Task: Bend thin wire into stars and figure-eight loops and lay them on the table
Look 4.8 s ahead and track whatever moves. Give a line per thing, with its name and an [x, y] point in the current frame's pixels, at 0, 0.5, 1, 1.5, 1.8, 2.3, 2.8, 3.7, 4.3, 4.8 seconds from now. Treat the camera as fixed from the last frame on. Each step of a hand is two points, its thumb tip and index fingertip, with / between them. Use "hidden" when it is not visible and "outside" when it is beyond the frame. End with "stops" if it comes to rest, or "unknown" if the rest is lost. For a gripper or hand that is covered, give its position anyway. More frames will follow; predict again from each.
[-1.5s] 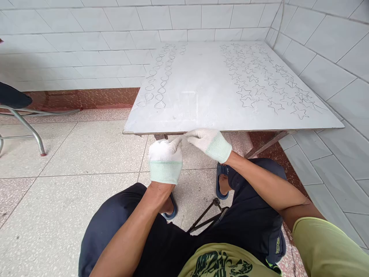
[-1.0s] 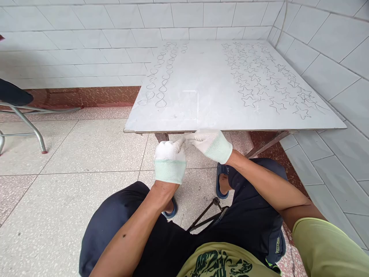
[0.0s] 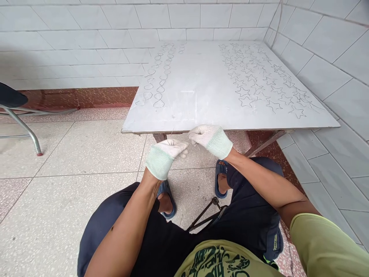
left hand: [189, 143]/[187, 146] [189, 145]/[186, 150] [190, 143]/[186, 150] [189, 141]/[184, 151] [189, 142]/[184, 148] [191, 142]/[185, 154] [192, 146]/[184, 156] [193, 147]/[188, 151] [191, 140]/[188, 149] [178, 134]/[175, 129]
right hand: [190, 137]/[191, 143] [188, 139]/[191, 147] [190, 138]/[195, 145] [191, 128]/[191, 137] [191, 135]/[192, 141] [190, 141]/[193, 148] [194, 144]/[194, 150] [190, 141]/[191, 146] [189, 140]/[197, 147] [192, 137]/[199, 145]

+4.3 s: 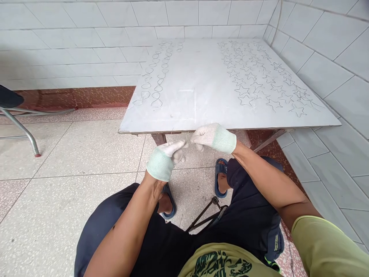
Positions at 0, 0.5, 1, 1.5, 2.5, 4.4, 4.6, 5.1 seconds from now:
thin piece of wire: [187, 142] [186, 138] [186, 137] [189, 132] [190, 144] stops
left hand: [189, 141]/[186, 149] [176, 134]/[173, 129] [179, 145]/[181, 144] [180, 147]/[183, 151] [186, 151]/[184, 150] [183, 143]/[184, 147] [186, 145]/[188, 146] [194, 143]/[192, 145]
right hand: [188, 140]/[195, 147] [190, 137]/[198, 145] [191, 138]/[197, 146] [187, 131]/[187, 142] [195, 151]/[198, 154] [190, 140]/[192, 146] [190, 141]/[191, 146] [190, 140]/[189, 145]

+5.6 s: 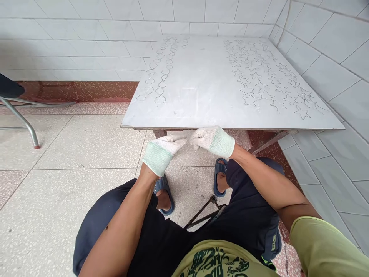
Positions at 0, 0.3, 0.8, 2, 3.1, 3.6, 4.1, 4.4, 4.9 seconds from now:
left hand: [187, 139]/[185, 138] [188, 138]/[183, 141] [178, 130]/[184, 139] [186, 142]/[181, 144] unknown
right hand: [194, 141]/[194, 148] [192, 138]/[188, 145] [192, 133]/[189, 137] [191, 135]/[191, 141] [190, 134]/[187, 137] [189, 135]/[187, 139] [187, 138]/[188, 145] [189, 141]/[191, 146] [193, 144]/[190, 148]

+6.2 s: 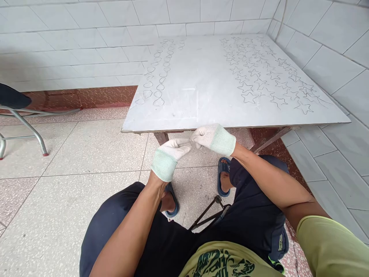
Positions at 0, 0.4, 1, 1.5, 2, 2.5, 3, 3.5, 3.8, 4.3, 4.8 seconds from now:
left hand: [193, 146]/[190, 142] [192, 148]/[190, 146] [189, 145]/[188, 143] [196, 148]/[194, 151] [194, 147]/[191, 148] [193, 151]/[190, 150] [191, 151]/[188, 152] [190, 147]/[187, 146] [184, 143]/[185, 140] [190, 151]/[188, 153] [192, 151]/[190, 156]

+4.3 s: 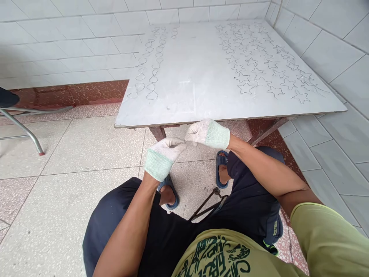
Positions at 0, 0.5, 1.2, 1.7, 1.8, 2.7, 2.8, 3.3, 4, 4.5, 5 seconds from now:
thin piece of wire: [185, 141] [186, 141] [182, 141] [181, 139] [182, 139] [183, 135] [182, 134] [185, 133] [183, 141] [181, 142] [178, 143]
left hand: [186, 144]/[184, 147] [188, 145]/[186, 149] [178, 140]/[176, 146] [177, 140]/[176, 147] [177, 142]/[176, 149] [176, 136]/[179, 143] [173, 134]/[177, 138] [179, 143]/[179, 131] [178, 142]/[179, 143] [177, 139]/[178, 142] [174, 134]/[178, 140]
right hand: [187, 138]/[191, 144] [187, 135]/[190, 142] [184, 140]/[192, 147] [185, 131]/[194, 142] [187, 125]/[193, 136] [191, 129]/[187, 134] [191, 130]/[187, 134] [191, 128]/[187, 133] [185, 142]/[188, 145] [173, 149]/[182, 149] [171, 145]/[179, 148]

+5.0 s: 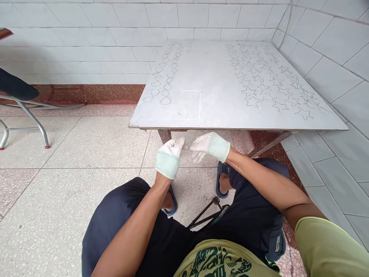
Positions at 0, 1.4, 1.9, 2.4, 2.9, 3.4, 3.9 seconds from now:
right hand: [181, 147]/[187, 151] [185, 147]/[190, 149] [186, 146]/[194, 147] [188, 147]/[191, 147] [188, 148]/[193, 149] [187, 150]/[191, 151] [185, 142]/[193, 148]

